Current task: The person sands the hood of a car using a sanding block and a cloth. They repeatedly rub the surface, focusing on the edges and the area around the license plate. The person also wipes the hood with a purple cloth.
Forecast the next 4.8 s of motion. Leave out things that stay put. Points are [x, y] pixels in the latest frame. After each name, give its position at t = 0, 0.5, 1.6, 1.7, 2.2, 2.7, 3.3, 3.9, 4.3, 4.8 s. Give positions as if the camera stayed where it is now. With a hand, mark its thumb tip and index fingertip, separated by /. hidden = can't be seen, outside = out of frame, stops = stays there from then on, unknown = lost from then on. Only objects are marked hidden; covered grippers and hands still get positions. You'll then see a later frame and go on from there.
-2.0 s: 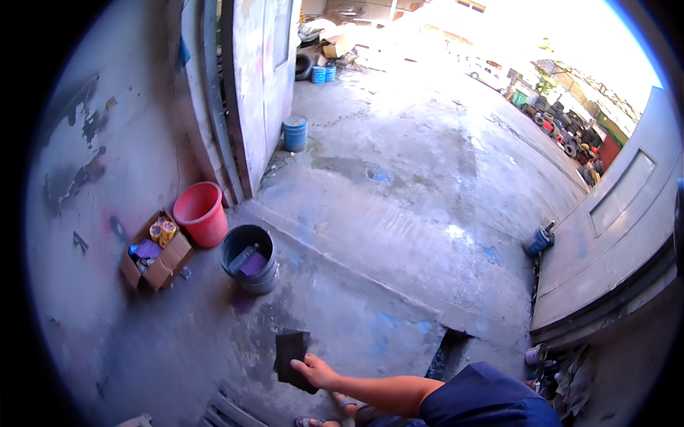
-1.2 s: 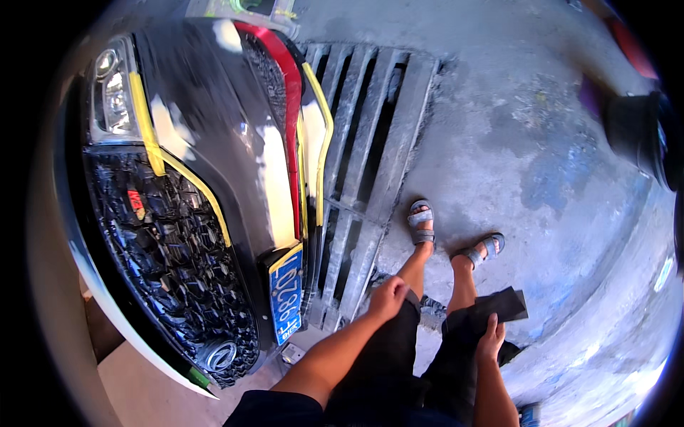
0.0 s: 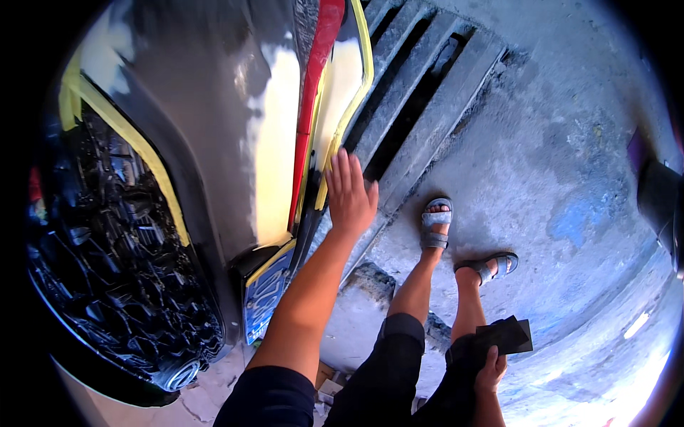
left hand: [375, 188]/[351, 158] [348, 209]/[327, 186] [385, 306]/[377, 306] [374, 255]/[367, 256] [366, 140]/[343, 110] [347, 197]/[326, 171] [377, 90]/[352, 59] [384, 56]/[359, 23] [392, 45]/[369, 14] [389, 46]/[350, 19]
right hand: [494, 348]/[492, 342] [499, 350]/[497, 343] [496, 347]/[491, 342] [495, 348]/[491, 342] [494, 350]/[490, 343] [488, 354]/[488, 347] [484, 357]/[485, 349] [473, 358]/[480, 347] [481, 353]/[483, 343] [486, 349]/[486, 340]

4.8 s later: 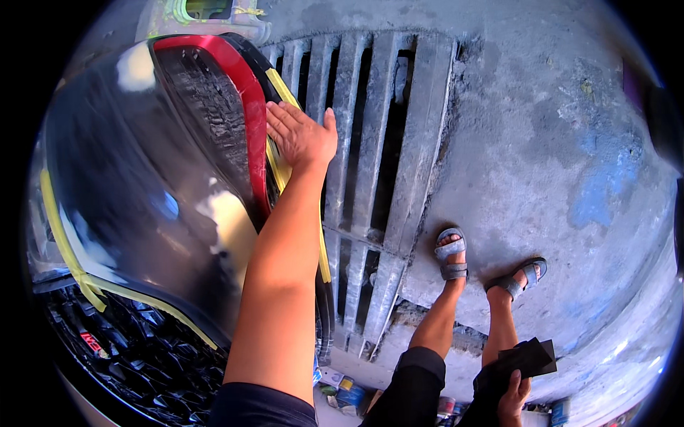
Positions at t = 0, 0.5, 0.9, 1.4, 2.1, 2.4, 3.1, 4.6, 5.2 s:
left hand: [326, 110]/[279, 101] [405, 136]/[399, 135] [338, 168]/[315, 152] [325, 115]/[286, 98] [328, 132]/[290, 114] [339, 196]/[305, 177] [348, 278]/[321, 267] [348, 235]/[306, 217] [415, 339]/[398, 329]

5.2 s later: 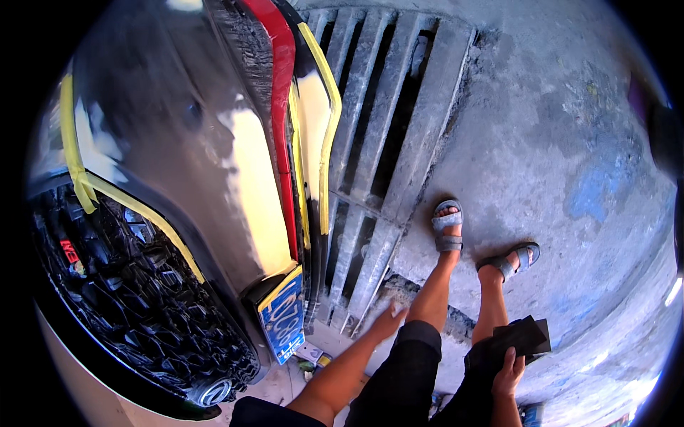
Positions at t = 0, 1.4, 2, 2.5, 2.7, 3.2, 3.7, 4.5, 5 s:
left hand: [406, 308]/[389, 297] [363, 172]/[334, 147] [376, 136]/[336, 113] [361, 146]/[324, 128] [360, 143]/[320, 126] [355, 88]/[313, 70] [351, 73]/[313, 49] [347, 78]/[310, 58] [353, 57]/[313, 37]

